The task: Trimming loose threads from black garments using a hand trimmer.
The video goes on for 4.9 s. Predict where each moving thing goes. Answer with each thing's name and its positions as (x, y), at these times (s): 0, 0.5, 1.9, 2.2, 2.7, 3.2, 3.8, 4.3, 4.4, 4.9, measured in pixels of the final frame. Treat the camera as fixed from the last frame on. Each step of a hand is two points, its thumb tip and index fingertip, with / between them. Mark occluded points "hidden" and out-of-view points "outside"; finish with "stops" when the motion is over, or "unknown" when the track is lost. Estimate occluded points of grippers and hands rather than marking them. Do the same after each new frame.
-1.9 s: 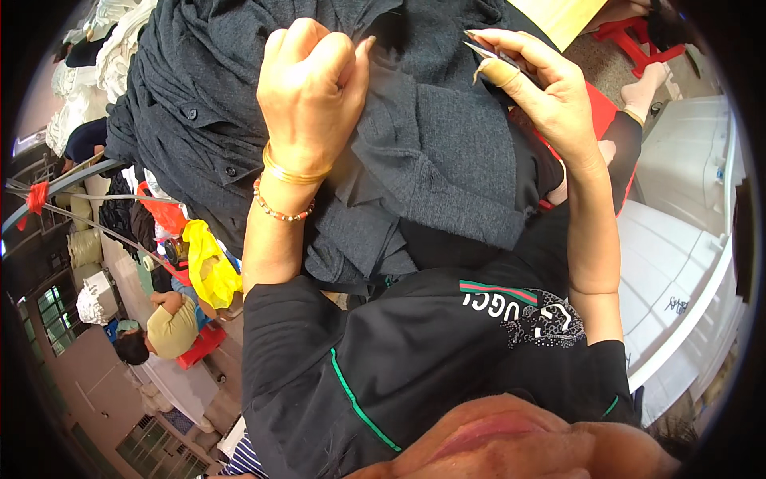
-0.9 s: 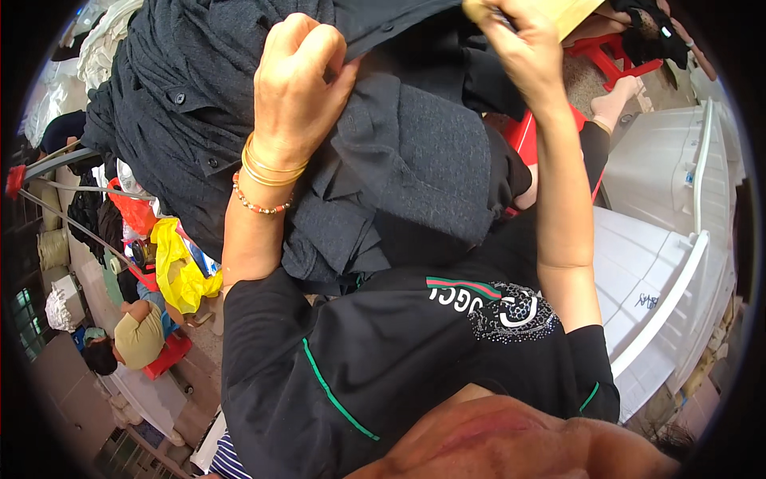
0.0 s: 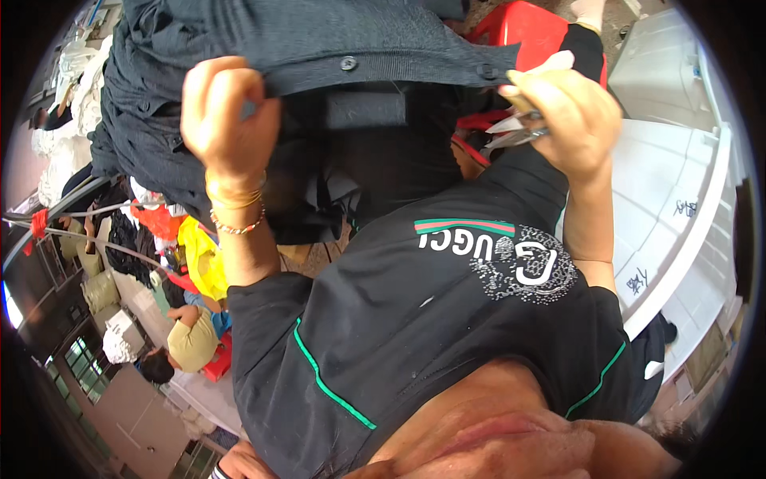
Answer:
metal thread snips: (517, 129) (460, 123) (456, 75) (452, 75) (462, 81) (462, 73) (468, 67) (463, 72) (462, 72) (454, 69)
dark gray buttoned cardigan: (359, 42) (357, 62) (361, 47) (357, 47) (359, 47) (361, 46) (367, 44) (361, 48) stops
left hand: (257, 90)/(251, 90) (284, 62)/(267, 66) (400, 108)/(410, 83) (401, 108)/(408, 84) (401, 108)/(410, 86) (402, 108)/(411, 85) (405, 108)/(418, 85) unknown
right hand: (506, 93)/(519, 76) (449, 96)/(455, 75) (448, 93)/(451, 54) (447, 92)/(449, 54) (462, 100)/(458, 58) (455, 94)/(460, 49) (471, 95)/(502, 66) (457, 94)/(454, 53) (456, 93)/(453, 52) (451, 90)/(452, 43)

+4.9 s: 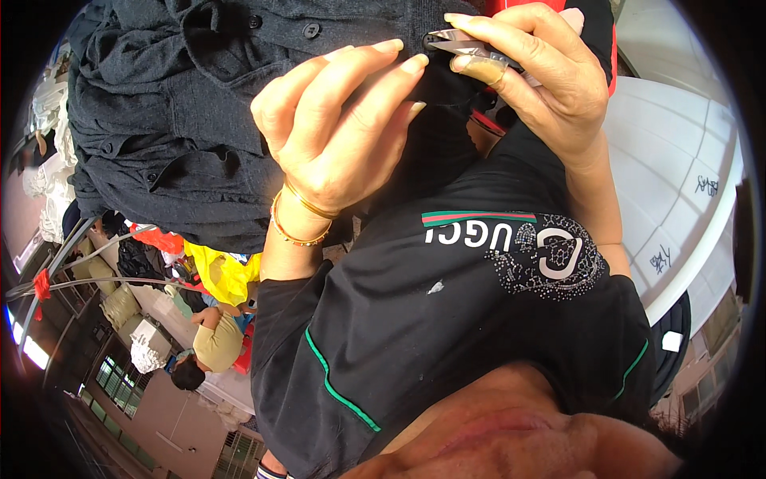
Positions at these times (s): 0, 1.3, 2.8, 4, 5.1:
metal thread snips: (467, 46) outside outside outside (557, 40)
dark gray buttoned cardigan: (337, 30) (319, 39) (331, 19) (322, 17) outside
left hand: (403, 99)/(414, 69) (427, 109)/(444, 73) (315, 73)/(319, 40) outside unknown
right hand: (464, 72)/(461, 12) (385, 10)/outside (457, 49)/outside outside (543, 38)/(543, 21)

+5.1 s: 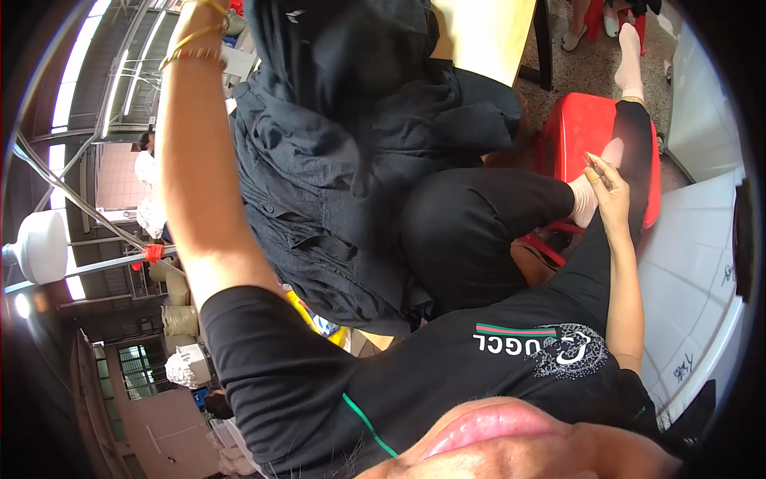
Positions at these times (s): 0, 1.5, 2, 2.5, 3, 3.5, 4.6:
metal thread snips: (597, 171) (581, 187) (582, 187) (585, 185) (585, 184) (590, 185) (518, 88)
dark gray buttoned cardigan: (359, 72) (404, 115) (435, 99) (402, 107) (407, 122) (417, 111) (464, 122)
left hand: outside (367, 17)/outside (415, 93)/(416, 85) (229, 112)/(242, 96) (305, 141)/(306, 143) outside (435, 82)/(434, 78)
right hand: (585, 173)/(586, 156) (578, 193)/(578, 178) (576, 189)/(577, 176) (578, 186)/(577, 175) (576, 187)/(578, 176) (586, 184)/(584, 170) (496, 98)/(500, 91)

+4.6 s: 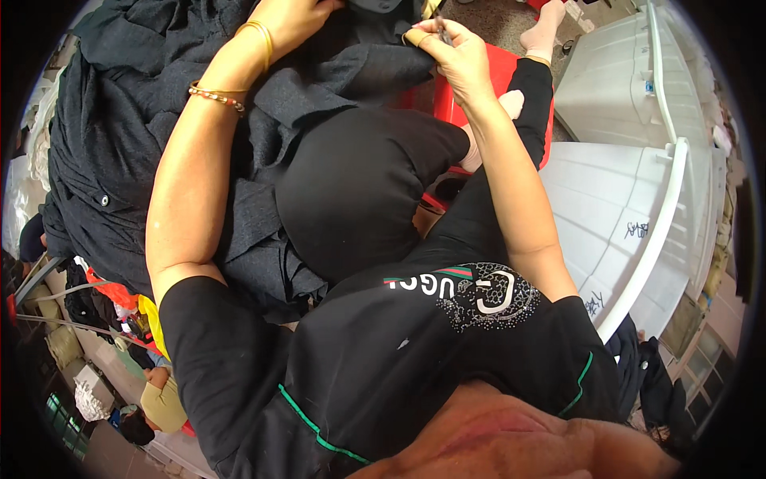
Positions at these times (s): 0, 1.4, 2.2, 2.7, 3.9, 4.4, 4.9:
metal thread snips: (440, 28) outside outside (374, 3) outside (507, 59) (500, 94)
dark gray buttoned cardigan: (353, 54) (328, 40) (330, 47) (318, 36) (320, 37) (324, 28) (291, 42)
left hand: (335, 2)/outside outside outside outside outside outside outside
right hand: (410, 32)/(414, 26) outside (380, 1)/outside (379, 16)/outside (369, 12)/outside (488, 55)/(487, 35) (488, 97)/(489, 78)

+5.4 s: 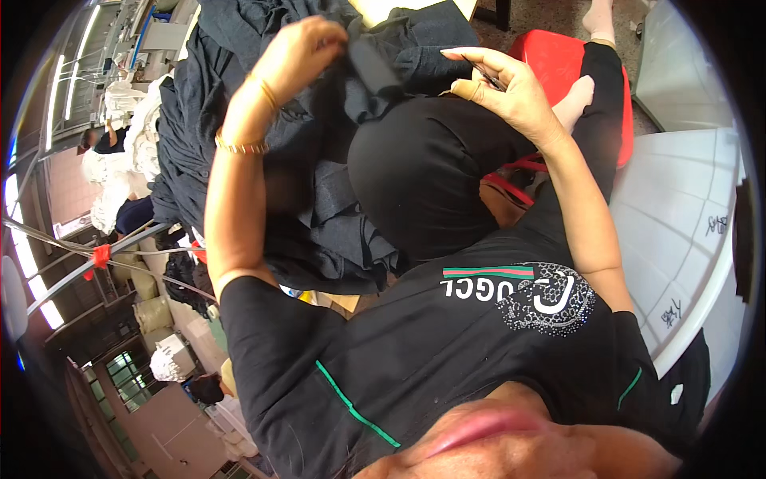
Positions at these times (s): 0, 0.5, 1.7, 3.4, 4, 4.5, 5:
metal thread snips: (487, 75) (536, 58) hidden outside hidden hidden outside
dark gray buttoned cardigan: (365, 60) (384, 45) outside (364, 46) outside (425, 19) (423, 22)
left hand: (330, 47)/(342, 34) outside outside unknown
right hand: (455, 90)/(444, 57) (505, 66)/(506, 39) unknown

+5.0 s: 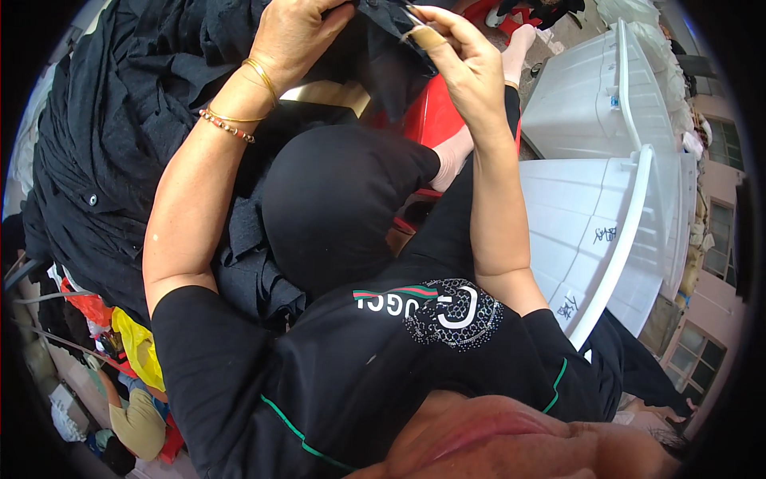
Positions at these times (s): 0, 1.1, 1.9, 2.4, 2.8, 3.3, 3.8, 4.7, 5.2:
metal thread snips: (420, 22) (387, 10) (383, 10) (381, 11) (391, 8) (390, 22) (350, 28) (428, 47) (418, 51)
dark gray buttoned cardigan: (371, 42) (354, 43) (357, 46) (356, 47) (359, 47) (326, 56) (314, 63) (314, 13) outside
left hand: (346, 7)/outside (357, 4)/outside (350, 5)/outside (360, 6)/outside (352, 12)/(362, 6) (330, 4)/(332, 18) (328, 14)/(335, 22) (349, 71)/(351, 52) unknown
right hand: (417, 33)/(417, 13) (391, 28)/(391, 10) (394, 27)/(393, 10) (391, 28)/(389, 10) (386, 24)/(393, 5) (379, 30)/(386, 7) (354, 43)/(353, 20) (414, 45)/(404, 46) (398, 51)/(400, 62)

